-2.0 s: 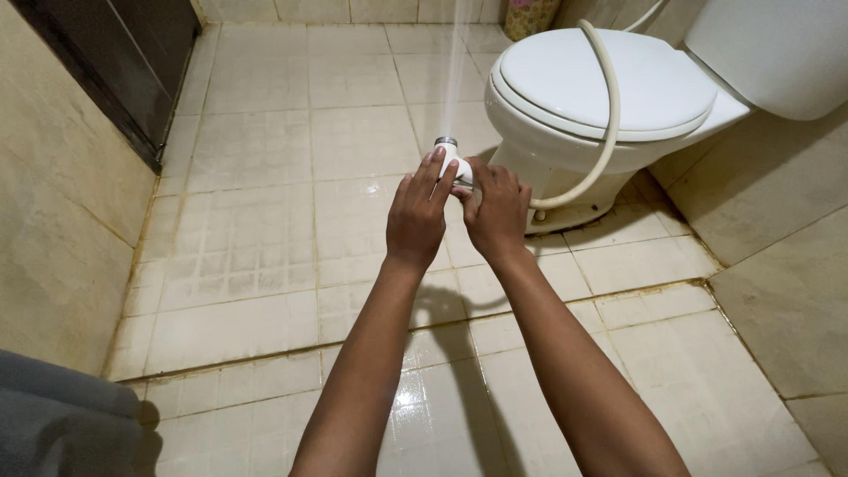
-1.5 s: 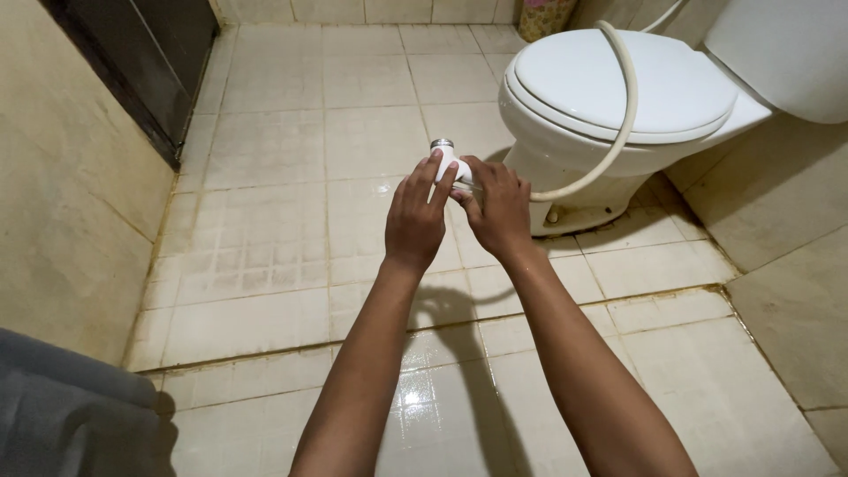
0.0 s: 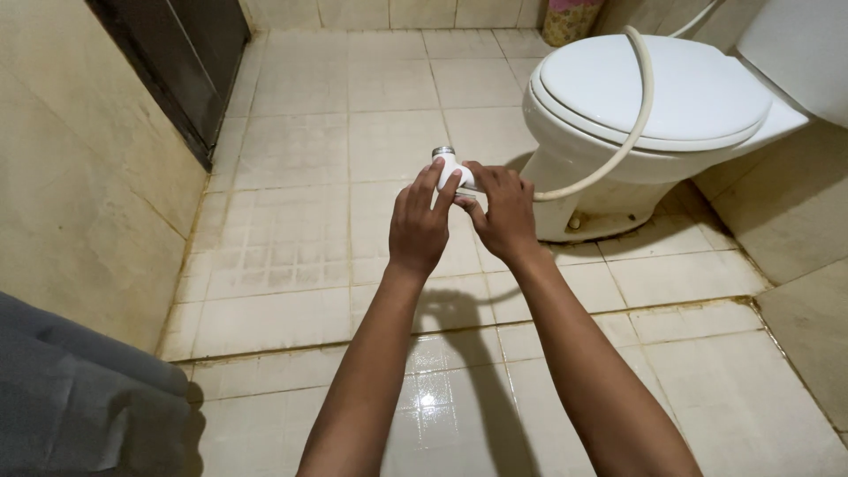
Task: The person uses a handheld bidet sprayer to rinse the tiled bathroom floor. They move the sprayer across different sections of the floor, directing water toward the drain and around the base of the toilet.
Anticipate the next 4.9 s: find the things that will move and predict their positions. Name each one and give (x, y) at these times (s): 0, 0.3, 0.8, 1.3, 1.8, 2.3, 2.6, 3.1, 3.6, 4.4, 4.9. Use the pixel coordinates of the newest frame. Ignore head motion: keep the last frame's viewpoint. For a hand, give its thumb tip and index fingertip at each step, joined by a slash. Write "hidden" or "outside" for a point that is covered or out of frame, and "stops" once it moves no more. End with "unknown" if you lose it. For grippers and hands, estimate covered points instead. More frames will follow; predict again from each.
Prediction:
white handheld bidet sprayer with hose: (457, 176) (452, 183) (449, 193) (450, 202) (451, 196) (458, 189) stops
left hand: (441, 198)/(455, 169) (433, 203)/(449, 175) (445, 209)/(448, 185) (443, 218)/(446, 194) (433, 213)/(445, 190) (449, 205)/(450, 179) (461, 211)/(463, 185) (457, 210)/(458, 185) (449, 212)/(456, 187) (436, 209)/(453, 185) (436, 210)/(454, 186)
right hand: (458, 199)/(466, 164) (454, 203)/(458, 171) (456, 209)/(460, 182) (458, 216)/(458, 192) (451, 215)/(456, 187) (458, 203)/(467, 183) (469, 204)/(473, 182) (466, 205)/(470, 185) (464, 206)/(469, 186) stops

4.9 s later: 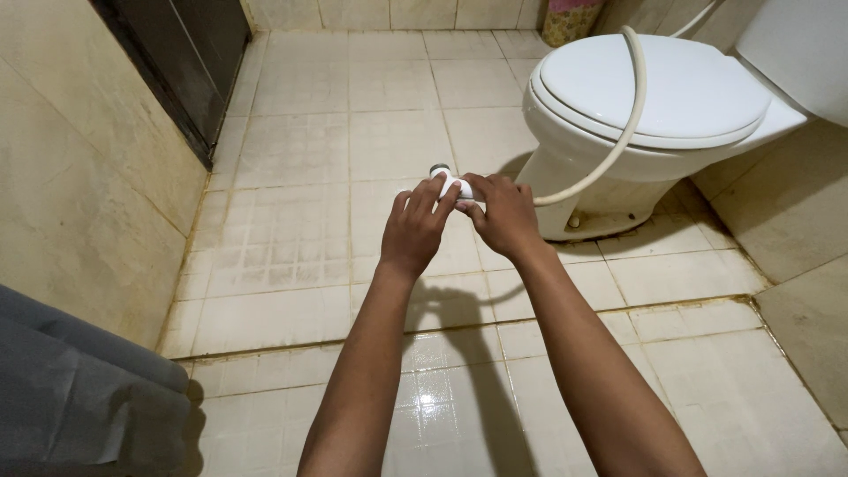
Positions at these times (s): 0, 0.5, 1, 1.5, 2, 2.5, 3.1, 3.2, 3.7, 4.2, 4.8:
white handheld bidet sprayer with hose: (457, 189) (458, 189) (458, 187) (459, 188) (458, 186) (461, 186) (484, 168) (485, 167) (489, 167) (498, 172) (497, 216)
left hand: (436, 207)/(454, 182) (435, 207)/(454, 182) (437, 208)/(455, 181) (439, 208)/(456, 184) (438, 206)/(457, 180) (439, 205)/(458, 181) (451, 204)/(457, 177) (451, 205)/(459, 179) (451, 205)/(461, 178) (469, 199)/(474, 168) (482, 226)/(492, 202)
right hand: (459, 203)/(464, 179) (459, 204)/(465, 180) (459, 204)/(464, 179) (460, 205)/(464, 181) (460, 202)/(465, 177) (463, 199)/(469, 178) (485, 185)/(498, 165) (486, 185)/(499, 166) (490, 182)/(505, 165) (501, 189)/(514, 171) (496, 227)/(501, 206)

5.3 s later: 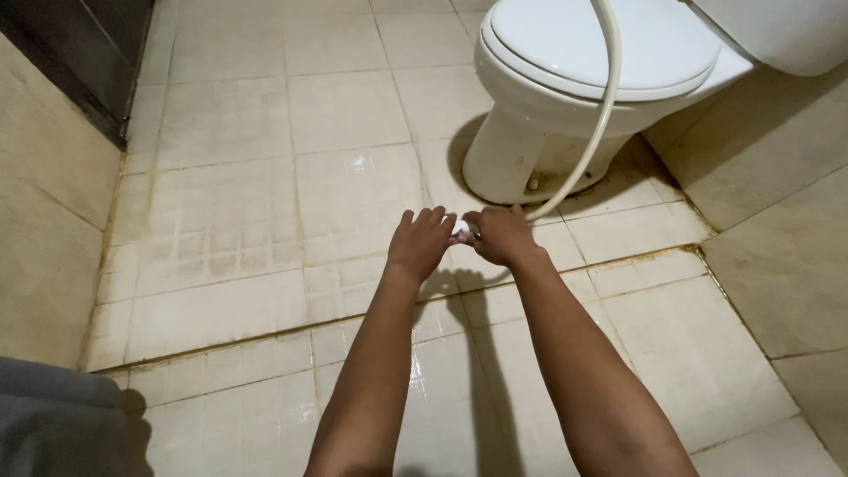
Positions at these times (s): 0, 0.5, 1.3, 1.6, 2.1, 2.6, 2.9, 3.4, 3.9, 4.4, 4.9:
white handheld bidet sprayer with hose: (460, 229) (481, 246) (478, 242) (458, 232) (388, 230) (369, 225) (366, 225) (360, 219) (353, 212) (351, 208) (341, 196)
left hand: (454, 239)/(447, 218) (455, 241)/(444, 229) (465, 243)/(454, 229) (438, 239)/(443, 227) (380, 234)/(376, 225) (360, 232)/(355, 219) (358, 231)/(352, 219) (355, 229)/(343, 212) (349, 224)/(335, 202) (350, 225)/(334, 197) (343, 214)/(322, 183)
right hand: (462, 238)/(468, 223) (490, 257)/(494, 245) (484, 253)/(495, 241) (458, 241)/(462, 224) (391, 239)/(394, 222) (368, 236)/(376, 221) (365, 235)/(374, 220) (364, 228)/(367, 210) (359, 222)/(361, 201) (357, 221)/(357, 198) (357, 210)/(348, 185)

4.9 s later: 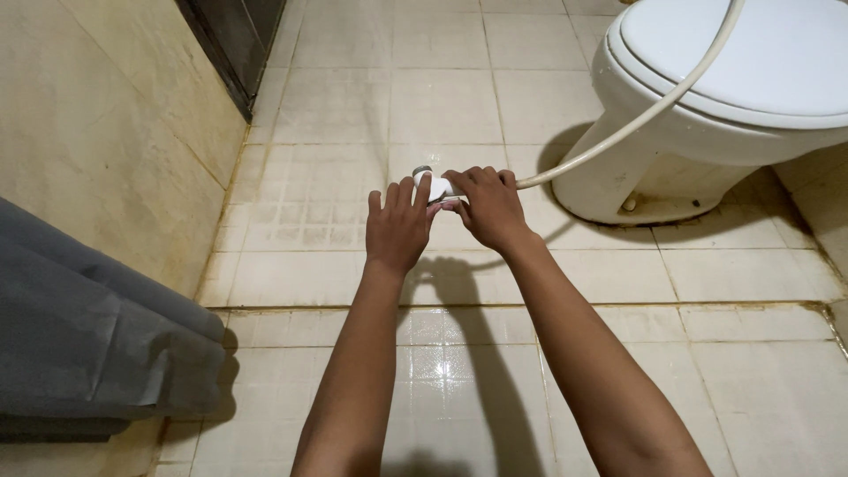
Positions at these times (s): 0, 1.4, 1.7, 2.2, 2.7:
white handheld bidet sprayer with hose: (437, 188) (459, 180) (522, 161) (603, 156) (603, 160)
left hand: (436, 206)/(422, 174) (449, 200)/(445, 169) (498, 180)/(513, 147) (555, 174)/(602, 141) (556, 177)/(601, 146)
right hand: (450, 204)/(446, 179) (464, 198)/(470, 171) (522, 182)/(535, 155) (599, 180)/(619, 149) (597, 182)/(616, 150)

